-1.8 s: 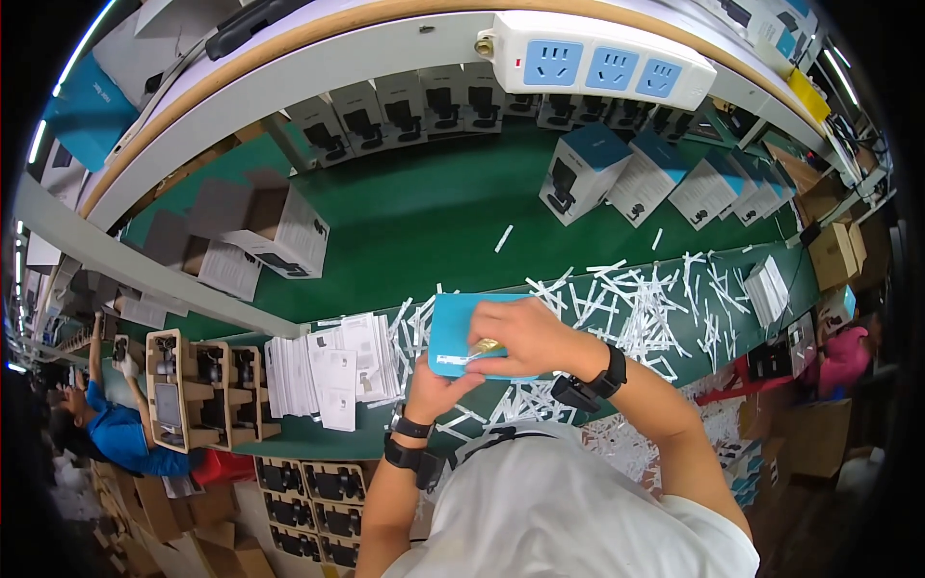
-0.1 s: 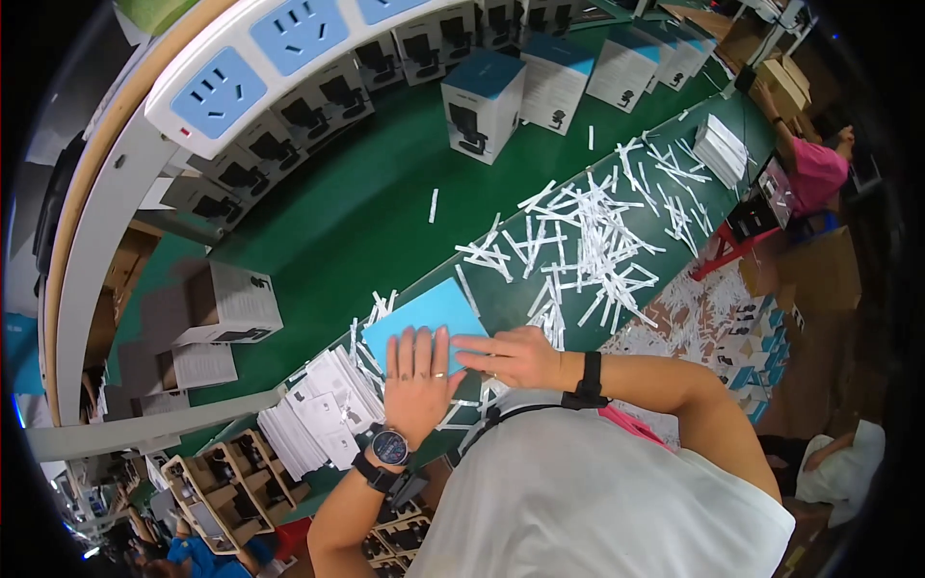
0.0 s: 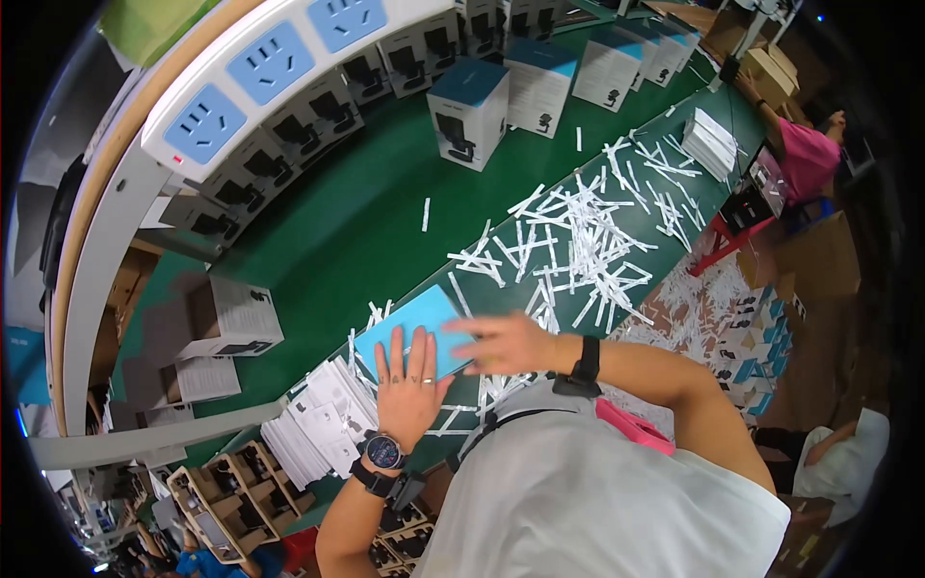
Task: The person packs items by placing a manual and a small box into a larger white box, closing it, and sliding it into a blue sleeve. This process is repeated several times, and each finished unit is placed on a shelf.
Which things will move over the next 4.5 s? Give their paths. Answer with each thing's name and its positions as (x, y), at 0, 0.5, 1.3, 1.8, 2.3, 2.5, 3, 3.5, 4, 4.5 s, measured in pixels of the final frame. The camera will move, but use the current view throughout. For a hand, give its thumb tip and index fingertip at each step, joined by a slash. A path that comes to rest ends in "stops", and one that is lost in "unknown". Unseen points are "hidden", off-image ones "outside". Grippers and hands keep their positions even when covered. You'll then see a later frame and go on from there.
white product box with blue lid: (413, 334) (448, 325) (433, 334) (423, 225) (421, 131) stops
white product box with blue lid: (228, 318) (228, 318) (228, 318) (228, 318) (228, 318) (247, 315) (400, 272) (447, 276) (464, 287) (437, 303)
small yellow knife: hidden (454, 334) (453, 346) hidden hidden hidden hidden hidden hidden (582, 268)
left hand: (448, 380)/(429, 338) (422, 375)/(393, 320) (408, 391)/(358, 331) (409, 284)/(376, 229) (305, 207)/(293, 192) (245, 322)/(236, 318) (374, 339)/(367, 300) (476, 370)/(475, 358) (362, 425)/(333, 426) (376, 435)/(339, 437)
right hand: (475, 372)/(456, 348) (445, 378)/(417, 328) (439, 375)/(419, 341) (507, 292)/(505, 273) (531, 347)/(527, 348) (537, 339)/(534, 340) (502, 326)/(497, 307) (490, 286)/(489, 268) (508, 302)/(507, 286) (551, 281)/(546, 257)

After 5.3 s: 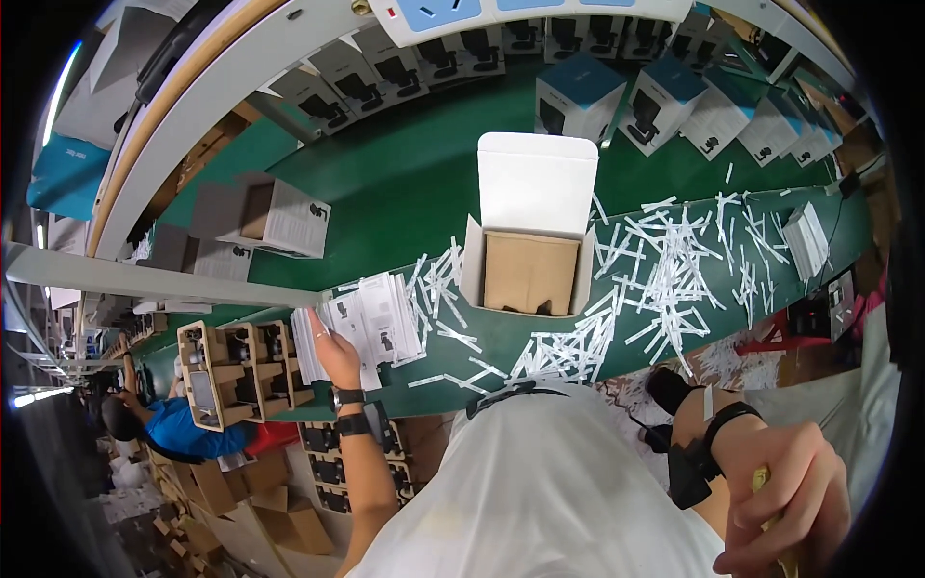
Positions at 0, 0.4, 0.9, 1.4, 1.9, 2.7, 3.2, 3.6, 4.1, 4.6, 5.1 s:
white product box with blue lid: (529, 266) (529, 266) (529, 266) (529, 266) (529, 266) (513, 281) (522, 278) (527, 280) (525, 279) (520, 277) (531, 269)
small yellow knife: (770, 513) (784, 513) (769, 516) (757, 527) (761, 526) (734, 318) (699, 305) (599, 322) (600, 283) (578, 287) (477, 283)
folded white paper manual: (341, 321) (354, 312) (348, 311) (437, 291) (466, 273) hidden hidden hidden hidden hidden hidden
left hand: (327, 332)/(308, 308) (367, 321)/(354, 301) (368, 312)/(332, 295) (448, 300)/(425, 260) (488, 288)/(471, 238) (470, 313)/(468, 308) (455, 316)/(450, 282) (514, 341)/(518, 296) (532, 336)/(547, 294) (530, 334)/(541, 297) (531, 338)/(535, 319)

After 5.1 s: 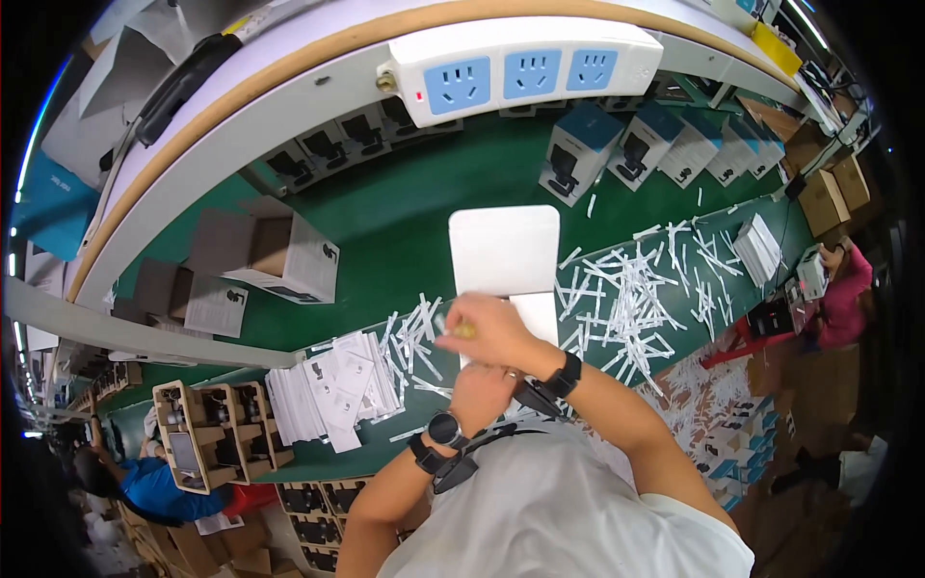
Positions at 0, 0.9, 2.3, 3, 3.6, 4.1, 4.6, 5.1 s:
white product box with blue lid: (509, 315) (500, 336) (489, 332) (478, 332) (534, 192) (554, 174) stops
white product box with blue lid: (282, 254) (282, 254) (282, 254) (282, 254) (302, 250) (519, 301) (507, 306) (507, 306)
small yellow knife: (462, 331) (508, 350) (555, 377) (546, 336) hidden hidden (599, 352) (573, 381)
folded white paper manual: hidden hidden hidden hidden hidden (327, 393) (355, 387) (466, 295)
left hand: (513, 379)/(516, 361) (507, 386)/(500, 357) (519, 372)/(521, 335) (473, 376)/(476, 308) (334, 248)/(333, 249) (515, 377)/(516, 365) (353, 387)/(314, 360) (467, 321)/(474, 281)
right hand: (454, 331)/(465, 317) (493, 358)/(501, 348) (545, 374)/(542, 352) (516, 369)/(518, 313) (542, 224)/(563, 192) (553, 323)/(557, 308) (574, 360)/(574, 339) (557, 381)/(555, 372)

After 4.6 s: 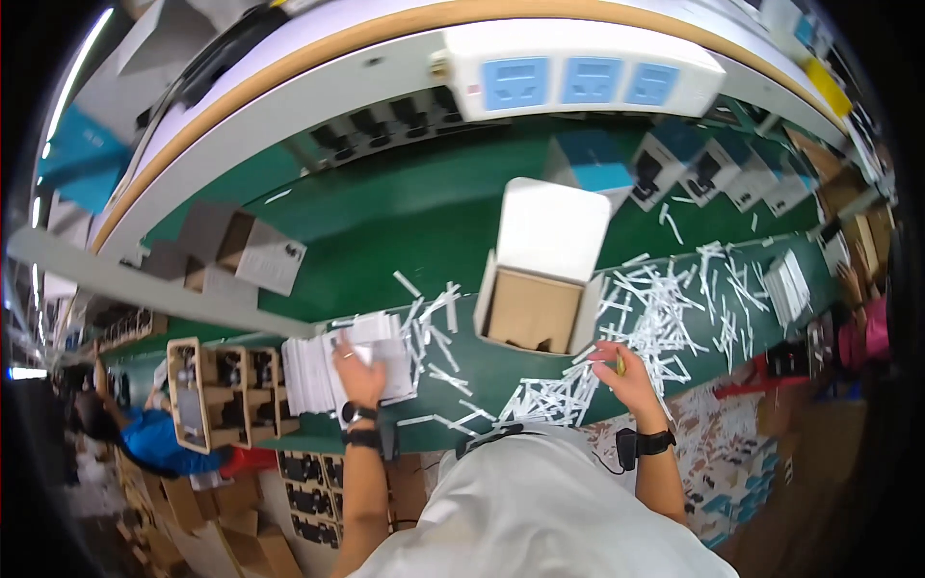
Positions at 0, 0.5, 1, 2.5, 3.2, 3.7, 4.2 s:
white product box with blue lid: (535, 303) (535, 303) (525, 309) (530, 313) (540, 304) (537, 311) (516, 315)
small yellow knife: (619, 364) (589, 388) hidden (598, 309) (592, 283) (588, 264) (514, 330)
folded white paper manual: (376, 361) (495, 293) hidden hidden hidden hidden hidden
left hand: (373, 361)/(339, 330) (494, 316)/(506, 278) (486, 319)/(473, 295) (538, 363)/(546, 318) (533, 372)/(524, 358) (519, 362)/(537, 319) (480, 344)/(483, 307)
right hand: (592, 369)/(597, 347) (573, 386)/(573, 376) (565, 348)/(560, 319) (586, 302)/(595, 301) (480, 298)/(496, 284) (586, 238)/(565, 250) (500, 341)/(507, 337)

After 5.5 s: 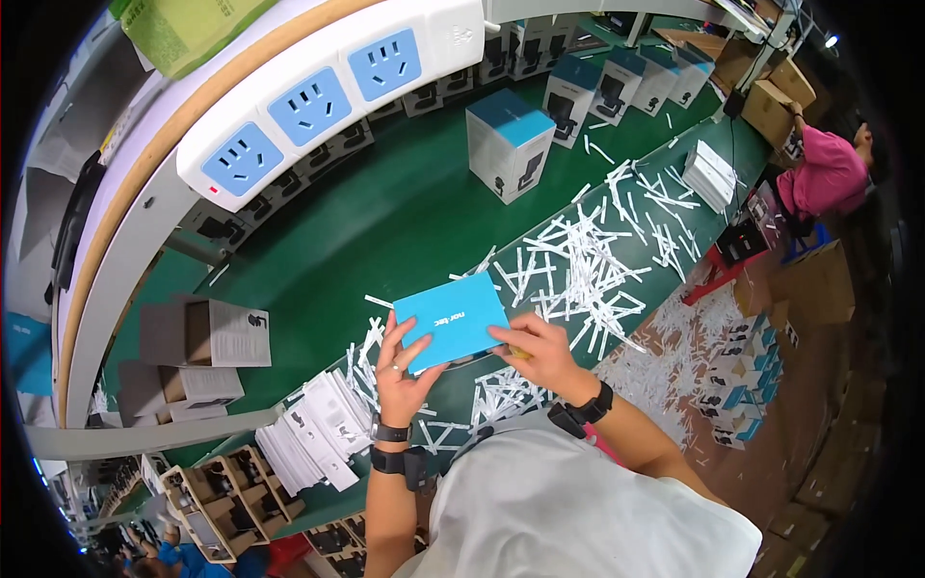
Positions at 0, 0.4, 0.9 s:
left hand: (445, 367)/(431, 339) (477, 374)/(473, 332) (454, 366)/(419, 297)
right hand: (498, 355)/(491, 330) (504, 360)/(493, 347) (474, 369)/(462, 316)

